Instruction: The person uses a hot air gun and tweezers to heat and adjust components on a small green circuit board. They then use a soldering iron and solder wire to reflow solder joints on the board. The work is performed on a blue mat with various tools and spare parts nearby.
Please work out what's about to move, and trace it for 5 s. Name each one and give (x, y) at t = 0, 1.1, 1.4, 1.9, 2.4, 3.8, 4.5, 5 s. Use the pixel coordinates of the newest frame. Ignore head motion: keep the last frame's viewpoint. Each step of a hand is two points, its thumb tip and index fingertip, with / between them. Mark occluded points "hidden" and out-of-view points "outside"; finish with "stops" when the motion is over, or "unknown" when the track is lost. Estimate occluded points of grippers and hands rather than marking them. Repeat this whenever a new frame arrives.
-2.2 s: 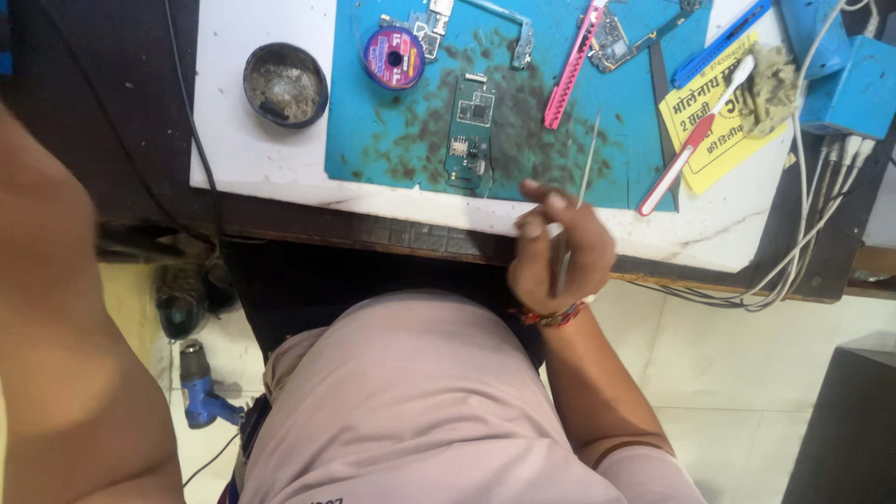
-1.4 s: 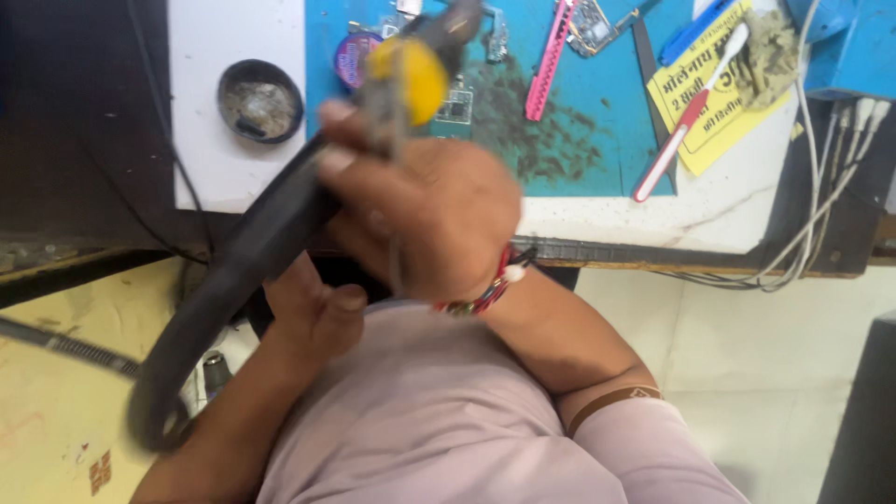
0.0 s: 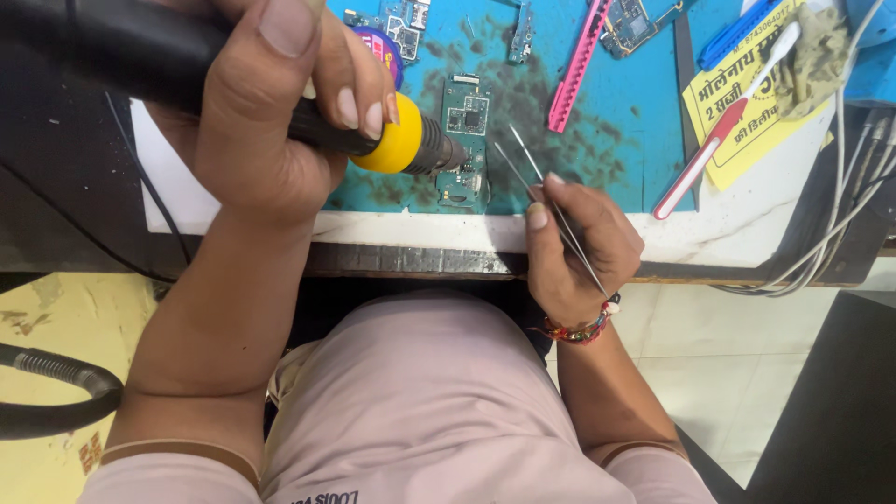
left hand: (288, 14)/(303, 52) (293, 29)/(327, 99) (294, 30)/(326, 106) (298, 26)/(323, 99) (297, 21)/(322, 97) (297, 25)/(325, 107) (296, 18)/(323, 99) (297, 16)/(324, 98)
right hand: (543, 202)/(554, 178) (530, 208)/(540, 201) stops

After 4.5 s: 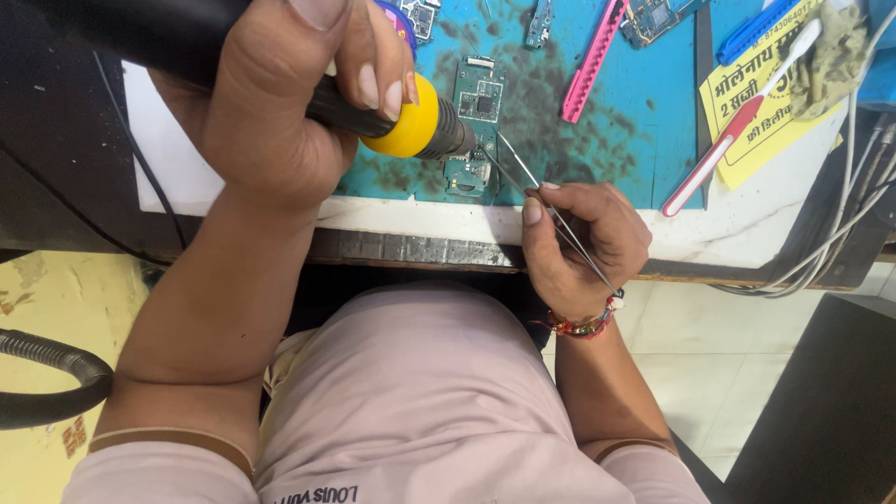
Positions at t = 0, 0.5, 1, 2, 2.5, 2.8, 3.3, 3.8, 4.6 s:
left hand: outside/(336, 77) outside/(337, 76) outside/(338, 81) outside/(338, 76) outside/(337, 73) outside/(335, 75) outside/(334, 71) outside/(330, 75) (298, 11)/(339, 99)

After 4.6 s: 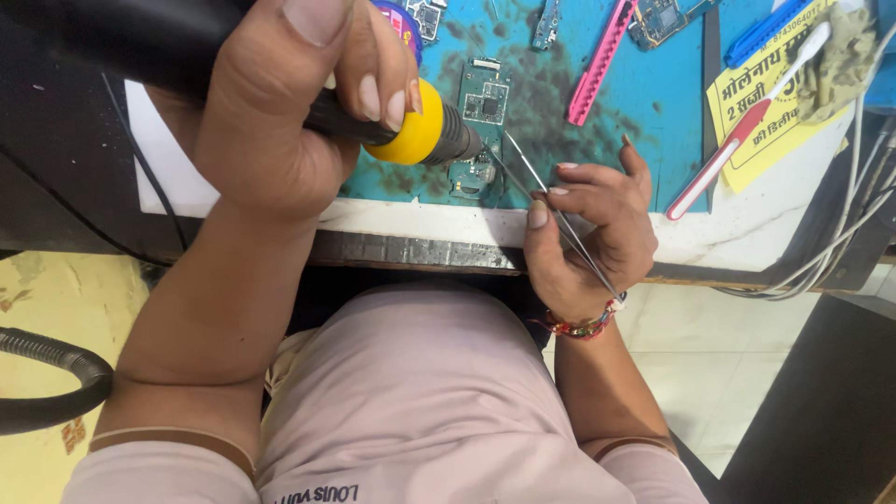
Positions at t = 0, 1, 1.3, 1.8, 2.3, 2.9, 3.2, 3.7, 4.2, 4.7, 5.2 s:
left hand: (304, 9)/(344, 98) outside/(342, 72) (296, 8)/(337, 70) (299, 0)/(334, 104) (301, 7)/(341, 81) (304, 3)/(339, 93) (302, 3)/(337, 106) outside/(337, 103) (303, 6)/(335, 99) (307, 4)/(343, 94) outside/(337, 104)

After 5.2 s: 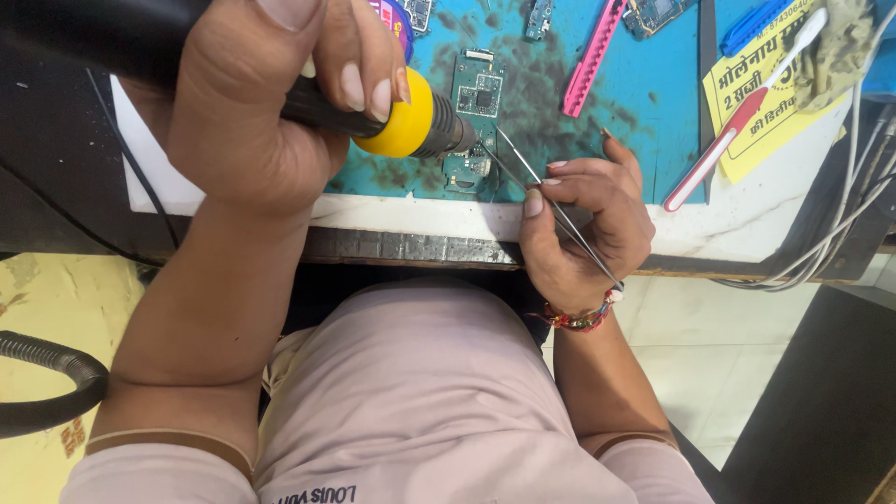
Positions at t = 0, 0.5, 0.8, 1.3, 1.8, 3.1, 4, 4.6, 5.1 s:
metal tweezers: (553, 206) (553, 205) (553, 205) (567, 203) (566, 210) (559, 217) (568, 217) (565, 225) (548, 218)
black and yellow hot air gun: (301, 94) (300, 93) (299, 93) (10, 274) hidden hidden hidden hidden hidden
small green rectangular circuit board: (472, 122) (472, 122) (472, 122) (472, 122) (472, 122) (473, 122) (474, 119) (479, 139) (478, 140)
left hand: outside/(325, 102) outside/(326, 100) outside/(318, 93) outside/(18, 87) outside (474, 205)/(453, 129) (483, 205)/(455, 119) (442, 198)/(442, 116) (442, 193)/(434, 138)

